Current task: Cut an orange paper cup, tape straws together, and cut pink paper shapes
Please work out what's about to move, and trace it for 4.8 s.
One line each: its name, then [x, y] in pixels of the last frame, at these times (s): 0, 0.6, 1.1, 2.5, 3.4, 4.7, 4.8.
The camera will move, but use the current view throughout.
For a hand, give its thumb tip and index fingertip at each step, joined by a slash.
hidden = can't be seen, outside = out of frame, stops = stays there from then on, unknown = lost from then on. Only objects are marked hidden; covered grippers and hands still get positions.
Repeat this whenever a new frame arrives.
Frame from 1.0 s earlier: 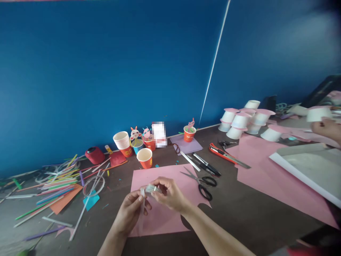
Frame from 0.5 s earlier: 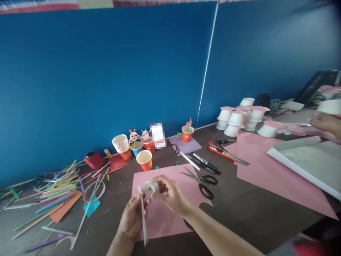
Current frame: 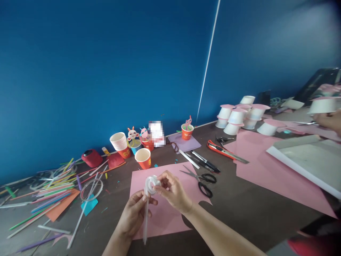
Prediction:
clear tape roll: [152, 185] [149, 188] [149, 190] [148, 189] [149, 186] [151, 194] [151, 194]
bunch of translucent white straws: [146, 215] [144, 212] [143, 213] [143, 212] [144, 220] [135, 214] [135, 214]
left hand: [148, 196]/[151, 194] [145, 194]/[148, 194] [145, 194]/[148, 193] [142, 191]/[143, 190] [146, 194]/[148, 192] [149, 200]/[148, 192] [149, 202]/[149, 192]
right hand: [155, 187]/[159, 183] [153, 193]/[155, 185] [152, 199]/[153, 190] [153, 194]/[151, 185] [154, 192]/[149, 178] [155, 196]/[151, 190] [155, 197]/[151, 191]

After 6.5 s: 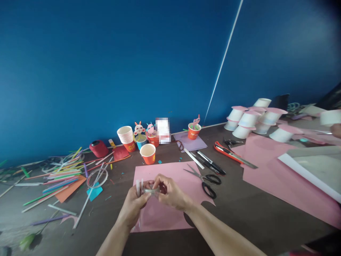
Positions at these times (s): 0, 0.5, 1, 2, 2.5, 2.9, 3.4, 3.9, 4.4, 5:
clear tape roll: [151, 191] [152, 185] [151, 191] [153, 195] [154, 195] [154, 195] [154, 194] [150, 189] [148, 187] [151, 189]
bunch of translucent white straws: [139, 201] [139, 199] [139, 197] [141, 197] [141, 196] [141, 196] [141, 196] [138, 194] stops
left hand: [152, 192]/[151, 191] [150, 187]/[149, 176] [158, 194]/[158, 187] [158, 198]/[160, 192] [158, 197]/[159, 191] [158, 198]/[159, 191] [157, 197]/[159, 189] [155, 193]/[153, 183] [155, 194]/[147, 180] [154, 195]/[152, 182]
right hand: [156, 194]/[156, 189] [154, 190]/[156, 189] [159, 193]/[152, 183] [160, 192]/[154, 188] [161, 192]/[155, 188] [161, 192]/[155, 188] [161, 190]/[155, 187] [159, 188]/[156, 180] [159, 185]/[161, 187] [160, 185]/[164, 188]

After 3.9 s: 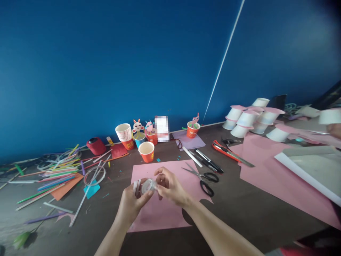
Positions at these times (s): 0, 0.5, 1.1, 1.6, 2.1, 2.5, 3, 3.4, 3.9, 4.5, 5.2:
clear tape roll: [148, 187] [146, 185] [149, 187] [149, 194] [158, 176] [159, 181] hidden hidden hidden hidden hidden
bunch of translucent white straws: [135, 192] [135, 190] [135, 192] [132, 208] [135, 208] [138, 204] [147, 219] [149, 210] [148, 210] [150, 212] [148, 209]
left hand: [152, 191]/[151, 180] [152, 191]/[145, 178] [152, 192]/[150, 180] [145, 191]/[153, 188] [132, 176]/[150, 183] [140, 182]/[146, 181] [152, 194]/[158, 200] [154, 193]/[159, 197] [152, 191]/[157, 195] [153, 193]/[161, 200] [153, 192]/[161, 196]
right hand: [157, 186]/[154, 177] [157, 182]/[158, 184] [158, 183]/[162, 185] [160, 180]/[154, 176] [162, 176]/[163, 177] [157, 184]/[158, 182] [152, 189]/[151, 192] [153, 187]/[156, 191] [154, 184]/[154, 190] [153, 189]/[156, 191] [154, 184]/[155, 191]

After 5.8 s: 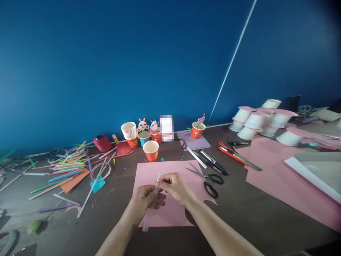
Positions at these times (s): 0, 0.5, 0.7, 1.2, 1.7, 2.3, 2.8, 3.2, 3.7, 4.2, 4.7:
clear tape roll: hidden hidden [163, 180] [161, 189] [161, 200] [161, 207] [160, 210] [170, 211] [168, 214] [162, 201] [162, 210]
bunch of translucent white straws: [152, 203] [148, 200] [135, 196] [137, 199] [150, 214] [149, 218] [146, 221] [144, 219] [141, 222] [144, 217] [147, 213]
left hand: [159, 188]/[164, 193] [153, 183]/[157, 186] [141, 175]/[143, 176] [144, 182]/[148, 183] [153, 193]/[157, 193] [154, 194]/[159, 196] [151, 195]/[155, 196] [156, 196]/[159, 201] [161, 199]/[160, 210] [158, 195]/[158, 207] [159, 198]/[160, 207]
right hand: [159, 181]/[158, 189] [162, 175]/[161, 179] [172, 165]/[170, 167] [162, 192]/[162, 191] [167, 203]/[164, 194] [169, 201]/[167, 204] [169, 208]/[166, 214] [165, 193]/[164, 199] [162, 191]/[162, 194] [163, 192]/[164, 196] [167, 189]/[164, 194]

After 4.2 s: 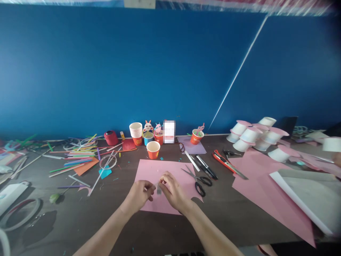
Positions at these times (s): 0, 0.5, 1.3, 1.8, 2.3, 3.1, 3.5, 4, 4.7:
clear tape roll: [159, 189] [159, 196] [161, 198] [159, 197] [158, 197] [158, 199] [159, 201] [158, 199] [158, 198]
bunch of translucent white straws: [144, 200] [146, 197] hidden hidden [138, 206] [140, 207] [138, 206] [138, 204] [137, 208]
right hand: [161, 183]/[162, 186] [164, 181]/[162, 185] [160, 185]/[160, 189] [161, 185]/[160, 190] [161, 186]/[159, 189] [161, 190]/[160, 193] stops

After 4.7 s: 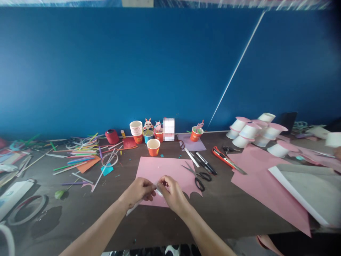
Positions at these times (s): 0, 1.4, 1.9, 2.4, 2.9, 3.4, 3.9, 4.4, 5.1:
bunch of translucent white straws: [139, 201] [139, 200] [140, 196] [139, 189] hidden hidden hidden [139, 189] hidden
left hand: [158, 185]/[156, 194] [158, 186]/[156, 195] [157, 184]/[156, 191] [159, 183]/[156, 191] [158, 186]/[154, 193] [157, 187]/[154, 190] stops
right hand: [161, 183]/[160, 187] [161, 184]/[162, 185] [162, 181]/[160, 179] [163, 184]/[161, 176] [161, 187]/[158, 185] [161, 186]/[158, 188] stops

